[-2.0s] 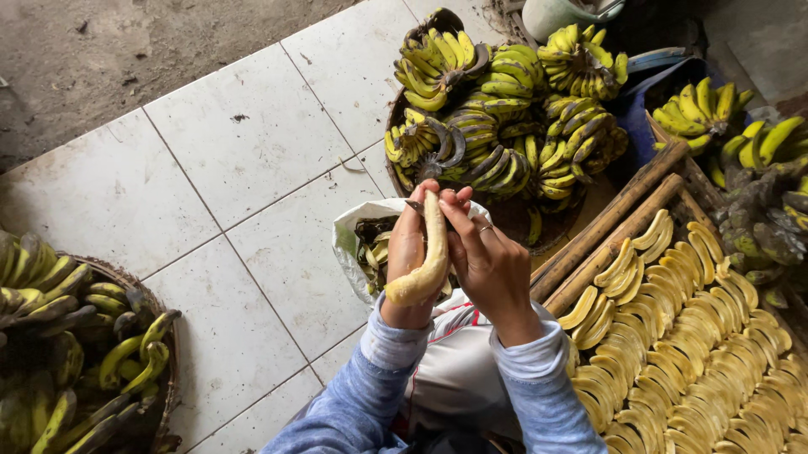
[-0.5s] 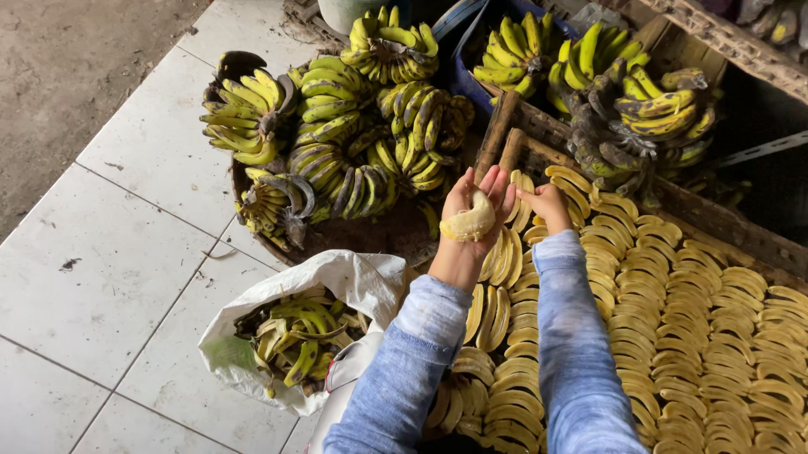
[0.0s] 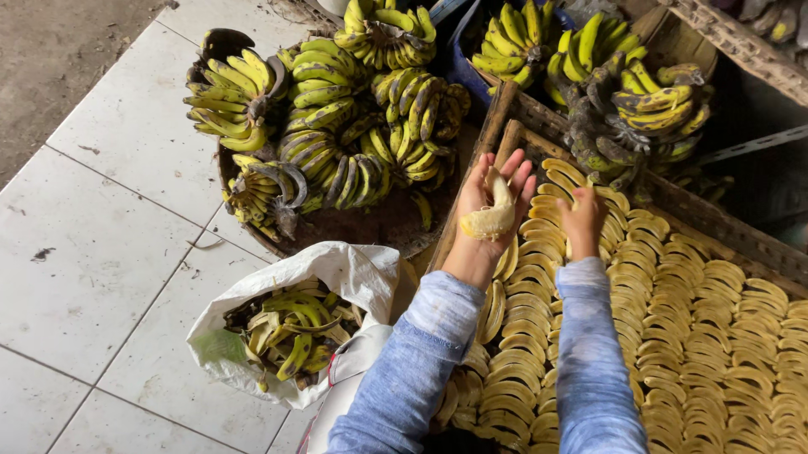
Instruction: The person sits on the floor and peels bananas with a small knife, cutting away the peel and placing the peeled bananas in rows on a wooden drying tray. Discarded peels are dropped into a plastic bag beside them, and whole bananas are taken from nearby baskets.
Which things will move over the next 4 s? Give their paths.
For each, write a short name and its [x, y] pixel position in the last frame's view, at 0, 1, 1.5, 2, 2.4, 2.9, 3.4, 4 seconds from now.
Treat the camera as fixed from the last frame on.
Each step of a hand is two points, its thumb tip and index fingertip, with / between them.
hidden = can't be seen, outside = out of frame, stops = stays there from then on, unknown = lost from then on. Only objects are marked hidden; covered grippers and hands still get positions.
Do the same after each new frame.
left hand: [482, 161]/[492, 160] [487, 164]/[517, 161] [514, 157]/[548, 153] [478, 148]/[491, 137] [484, 150]/[496, 138] [481, 150]/[496, 137] [487, 174]/[477, 167] [485, 168]/[484, 156]
right hand: [551, 189]/[570, 184] [529, 232]/[535, 191] [534, 204]/[541, 191] [531, 163]/[522, 161] [531, 178]/[526, 181] [536, 175]/[544, 171] [560, 216]/[574, 232] [584, 203]/[602, 203]

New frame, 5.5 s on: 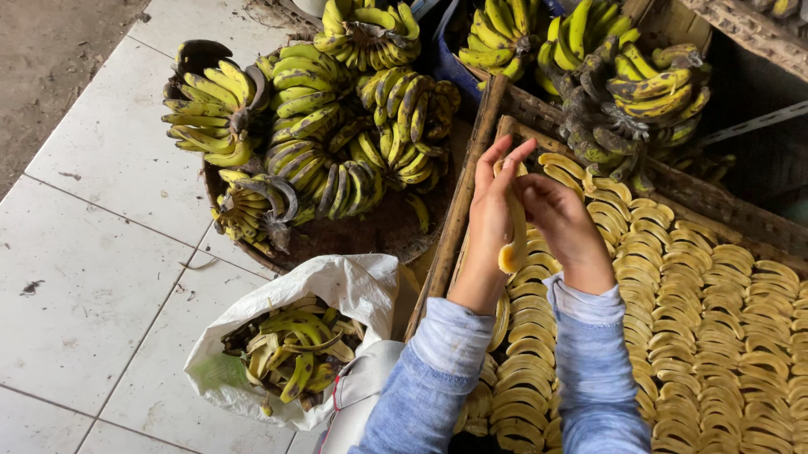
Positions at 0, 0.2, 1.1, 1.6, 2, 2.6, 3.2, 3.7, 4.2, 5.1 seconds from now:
peeled banana, sliced lengthwise: [515, 233] [517, 177] [543, 142] [580, 258] hidden hidden hidden hidden [578, 251] [578, 251]
thin banana slice: [561, 211] [561, 211] [561, 211] [561, 211] [553, 188] [527, 154] [526, 161] [521, 154] stops
left hand: [507, 160]/[511, 135] [530, 162]/[517, 133] [470, 162]/[466, 147] [476, 169]/[479, 155] [469, 168]/[475, 156] [469, 169]/[477, 157] [469, 169]/[478, 158] [469, 170]/[479, 158] [474, 170]/[483, 159] [487, 167]/[496, 157]
right hand: [529, 190]/[514, 184] [528, 203]/[519, 175] [538, 120]/[533, 114] [569, 213]/[574, 215] [547, 176]/[559, 172] [519, 139]/[525, 131] [520, 158]/[525, 150] [539, 153]/[536, 146] [608, 208]/[613, 206] [597, 170]/[603, 174]

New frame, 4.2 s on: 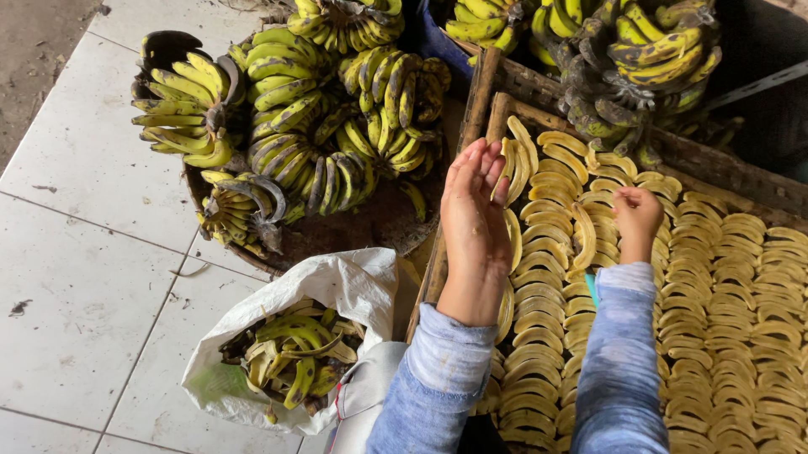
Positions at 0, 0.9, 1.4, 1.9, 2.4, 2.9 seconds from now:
white plastic sack of peels: [290, 340] [290, 340] [290, 340] [310, 342] [315, 330] [322, 334]
left hand: [471, 155]/[479, 142] [484, 150]/[494, 139] [530, 141]/[538, 132] [539, 132]/[546, 131] [524, 126]/[531, 120] [412, 115]/[422, 113]
right hand: [613, 182]/[618, 180] [601, 143]/[607, 147] [539, 229]/[543, 219] [369, 284]/[332, 274] [312, 247]/[318, 238] [287, 191]/[294, 200]

